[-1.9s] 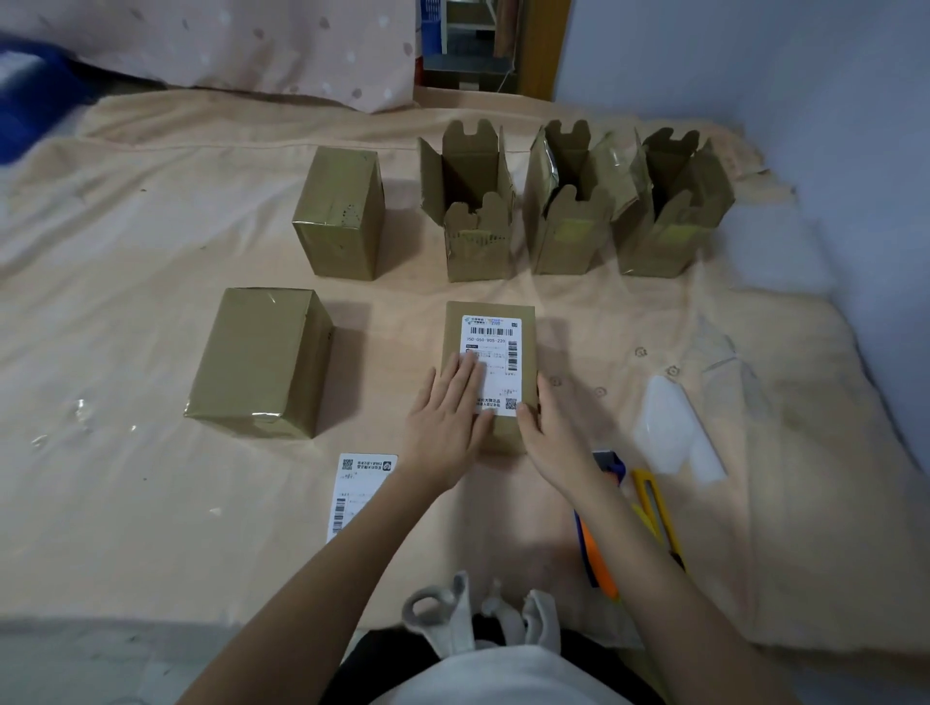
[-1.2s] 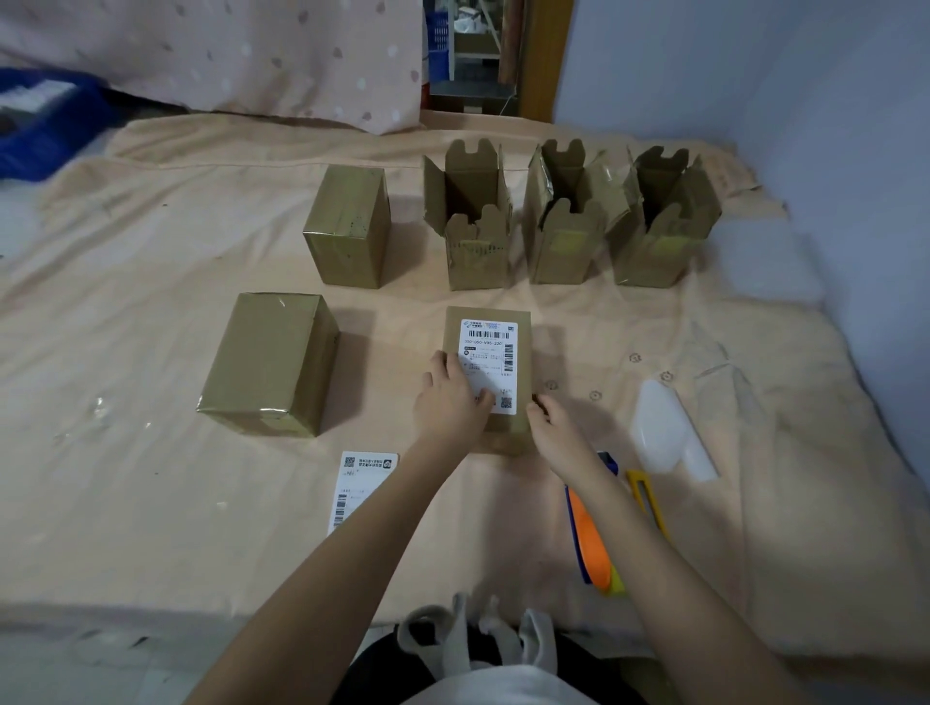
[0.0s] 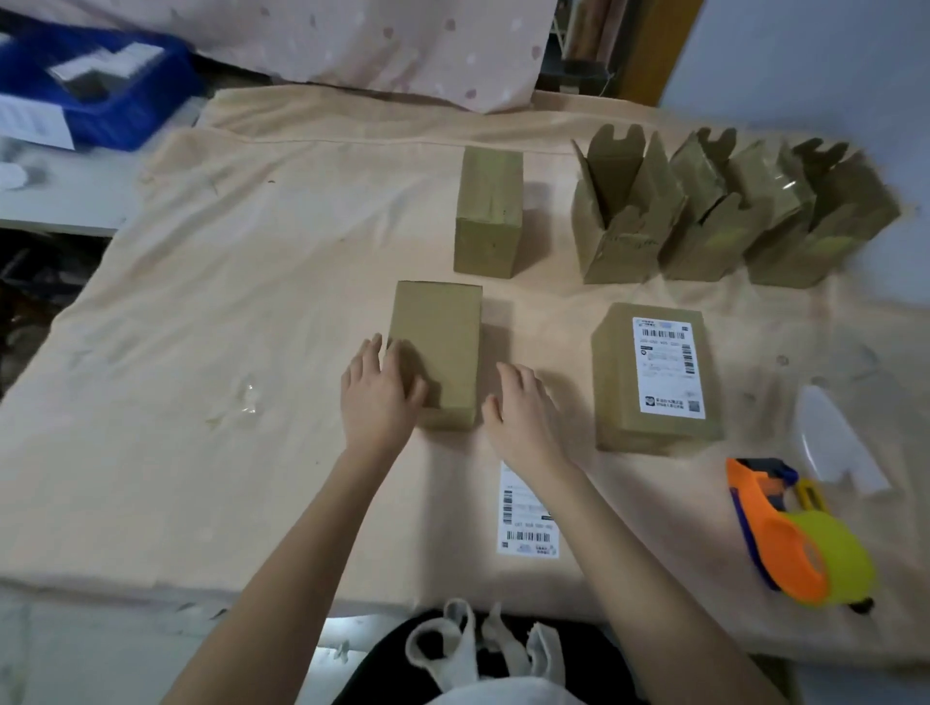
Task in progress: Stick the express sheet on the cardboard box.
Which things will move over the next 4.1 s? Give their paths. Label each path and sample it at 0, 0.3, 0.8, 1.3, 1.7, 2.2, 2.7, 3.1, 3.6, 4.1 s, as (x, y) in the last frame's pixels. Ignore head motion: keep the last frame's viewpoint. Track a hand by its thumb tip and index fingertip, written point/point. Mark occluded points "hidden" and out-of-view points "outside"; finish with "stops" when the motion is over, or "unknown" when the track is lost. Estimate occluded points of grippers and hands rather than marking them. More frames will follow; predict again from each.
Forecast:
sealed cardboard box: (434, 353) (430, 352) (469, 339) (540, 353) stops
printed express shipping label: (525, 516) (525, 516) (525, 516) (525, 516) (525, 516) (523, 504) (523, 524) (536, 474) (535, 413) (546, 417)
left hand: (414, 381)/(393, 348) (358, 384)/(368, 358) (394, 389)/(421, 356) (473, 401)/(491, 366) (478, 459)/(478, 438) (502, 507)/(488, 477) (506, 492)/(526, 488) (506, 453)/(462, 435) (501, 441)/(498, 435) (573, 467)/(567, 445)
right hand: (495, 392)/(501, 362) (448, 390)/(460, 377) (484, 385)/(493, 361) (556, 394)/(561, 373) (555, 466)/(567, 452) (545, 522)/(550, 504) (546, 489)/(547, 464) (578, 471)/(576, 473) (580, 474)/(570, 467) (572, 462)/(565, 468)

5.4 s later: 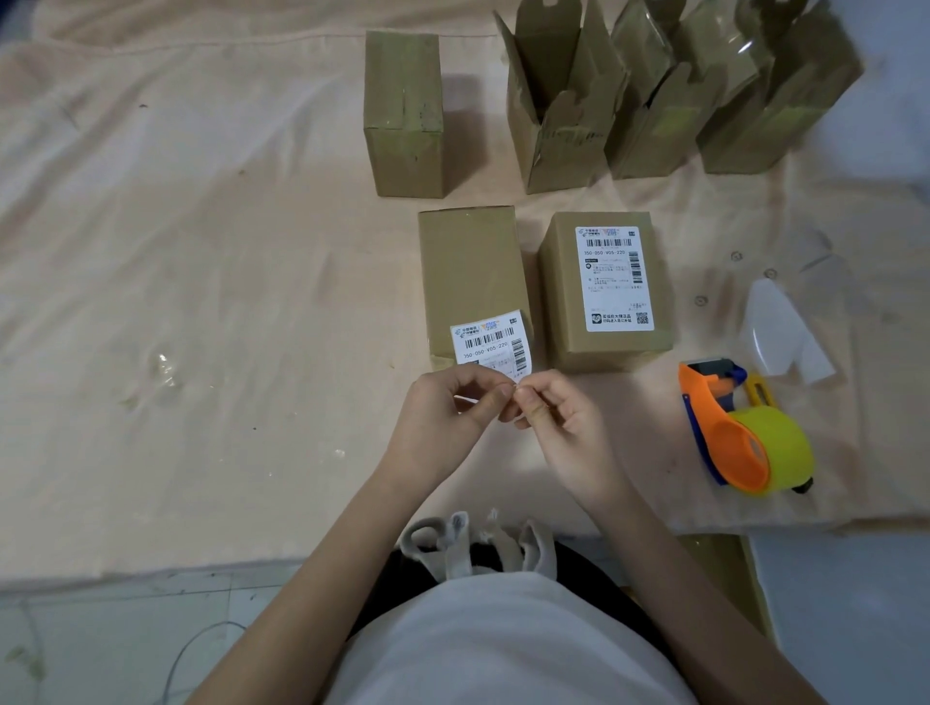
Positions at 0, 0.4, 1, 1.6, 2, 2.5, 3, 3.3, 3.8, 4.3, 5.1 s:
printed express shipping label: (493, 355) (498, 353) (501, 357) (494, 369) (489, 372) (488, 411) (493, 415) (483, 410) (455, 413) (394, 415) (426, 432)
white label backing paper: hidden (500, 404) (510, 417) (496, 428) (494, 443) (523, 441) (503, 451) (525, 415) (532, 435) (501, 436) (502, 437)
left hand: (506, 387)/(516, 396) (469, 373)/(478, 378) (478, 396)/(508, 392) (515, 405)/(489, 414) (510, 412)/(488, 424) (457, 372)/(455, 374) (501, 392)/(506, 389) (452, 383)/(482, 376) (411, 374)/(417, 377) (363, 383)/(371, 383) (420, 398)/(429, 398)
right hand: (515, 389)/(506, 398) (521, 415)/(517, 429) (500, 397)/(507, 410) (500, 407)/(523, 422) (502, 415)/(534, 434) (526, 424)/(551, 444) (514, 396)/(508, 393) (541, 391)/(541, 399) (551, 420)/(552, 419) (520, 433)/(523, 437) (527, 411)/(525, 436)

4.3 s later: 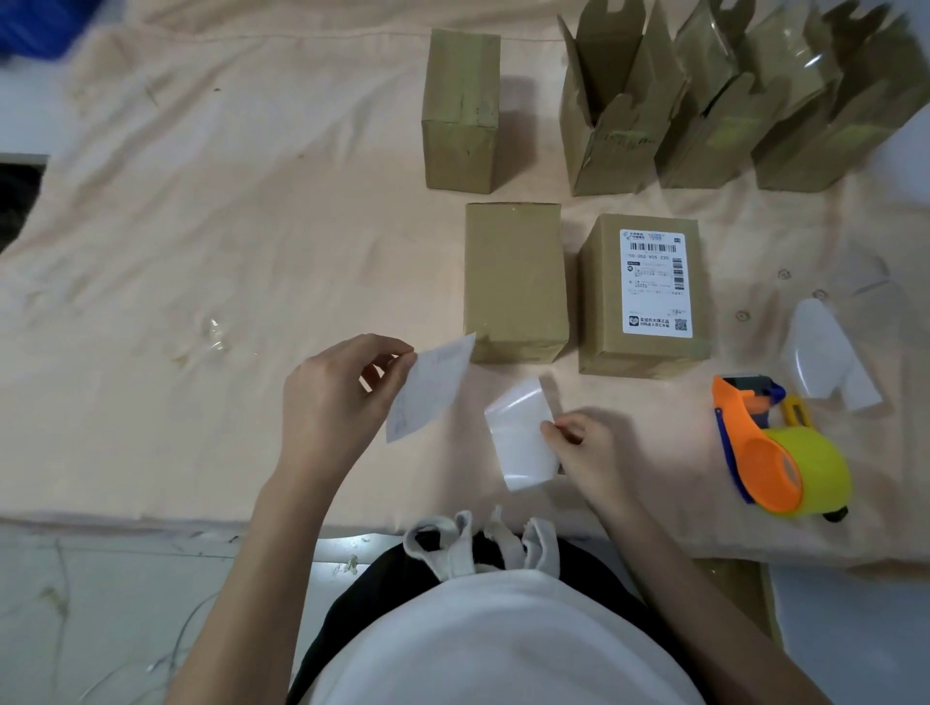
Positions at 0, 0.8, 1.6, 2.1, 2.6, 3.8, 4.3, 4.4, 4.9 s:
printed express shipping label: (430, 388) (460, 405) (529, 366) (544, 366) (534, 335) (515, 270) stops
white label backing paper: (523, 433) (525, 433) (527, 453) stops
left hand: (403, 355)/(410, 357) (457, 373)/(464, 377) (559, 428)/(550, 403) (499, 343)/(495, 341) (500, 327)/(492, 344) (487, 257)/(478, 269) stops
right hand: (545, 428)/(547, 432) (555, 406)/(551, 429) (548, 379)/(533, 371) (566, 368)/(554, 366) (557, 334)/(550, 334) (539, 266)/(558, 257) (543, 270)/(569, 261) stops

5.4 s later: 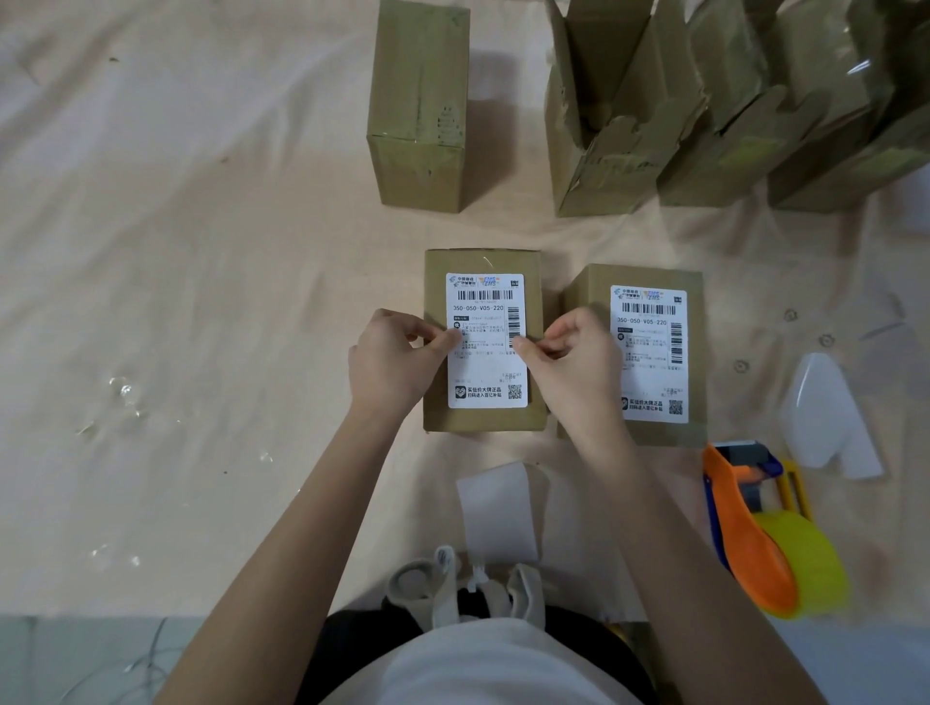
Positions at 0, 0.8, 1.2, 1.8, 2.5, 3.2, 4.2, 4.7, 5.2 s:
white label backing paper: (497, 513) (497, 513) (497, 513) (497, 513) (497, 513) (497, 513) (497, 513) (497, 513) (507, 496)
left hand: (459, 327)/(448, 340) (450, 320)/(436, 329) (439, 334)/(430, 321) (489, 342)/(452, 286) (477, 338)/(457, 280) (476, 326)/(452, 265) (466, 404)/(446, 355) (428, 495)/(427, 471) (477, 519)/(481, 474)
right hand: (515, 337)/(547, 336) (517, 337)/(538, 341) (517, 337)/(540, 357) (522, 336)/(540, 347) (492, 333)/(509, 288) (484, 382)/(493, 325) (506, 440)/(515, 383) (499, 561)/(526, 516) (498, 537)/(533, 498)

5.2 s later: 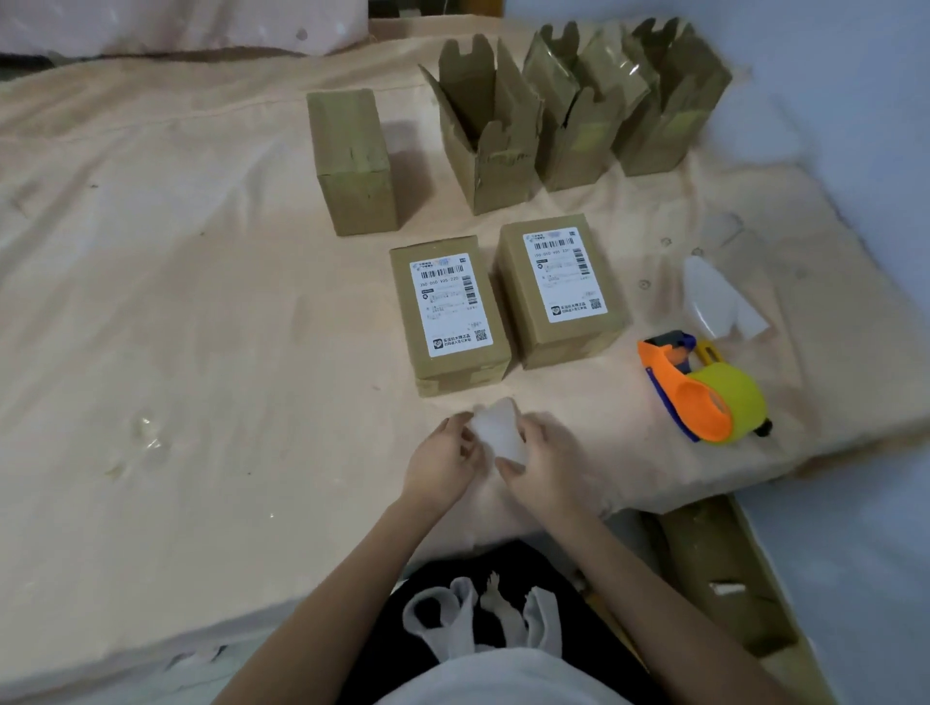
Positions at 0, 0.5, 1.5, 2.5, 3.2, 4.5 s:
sealed cardboard box: (561, 289) (561, 289) (561, 289) (565, 289) (531, 288) (483, 292)
sealed cardboard box: (450, 314) (450, 314) (450, 314) (436, 316) (393, 312) (368, 323)
white label backing paper: (498, 432) (625, 366) (692, 271) (664, 264) stops
left hand: (476, 445)/(470, 412) (630, 370)/(602, 372) (681, 285)/(672, 270) (493, 321)/(428, 301) (403, 313)/(380, 304) (418, 309)/(343, 276)
right hand: (498, 454)/(518, 418) (616, 385)/(643, 356) (724, 291)/(729, 267) (579, 296)/(591, 294) (557, 285)/(578, 281) (443, 309)/(507, 237)

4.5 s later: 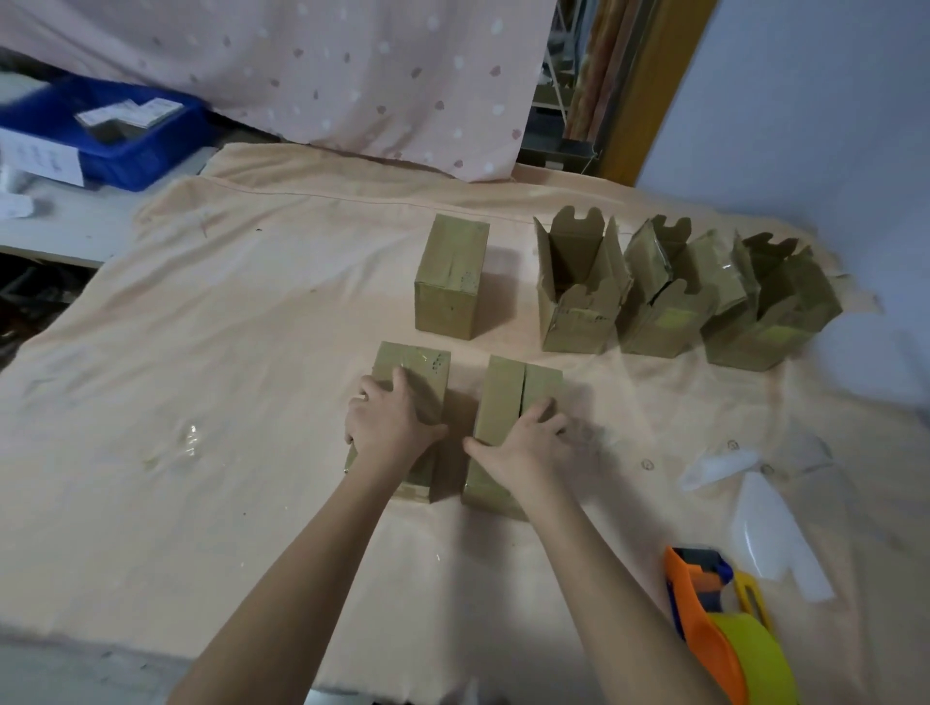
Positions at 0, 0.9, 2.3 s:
sealed cardboard box: (514, 433) (362, 355) (366, 259)
sealed cardboard box: (401, 420) (261, 323) (288, 256)
left hand: (447, 427)/(395, 374) (294, 318)/(246, 286) (312, 244)/(278, 224)
right hand: (469, 438)/(555, 391) (310, 354)/(392, 306) (323, 245)/(388, 226)

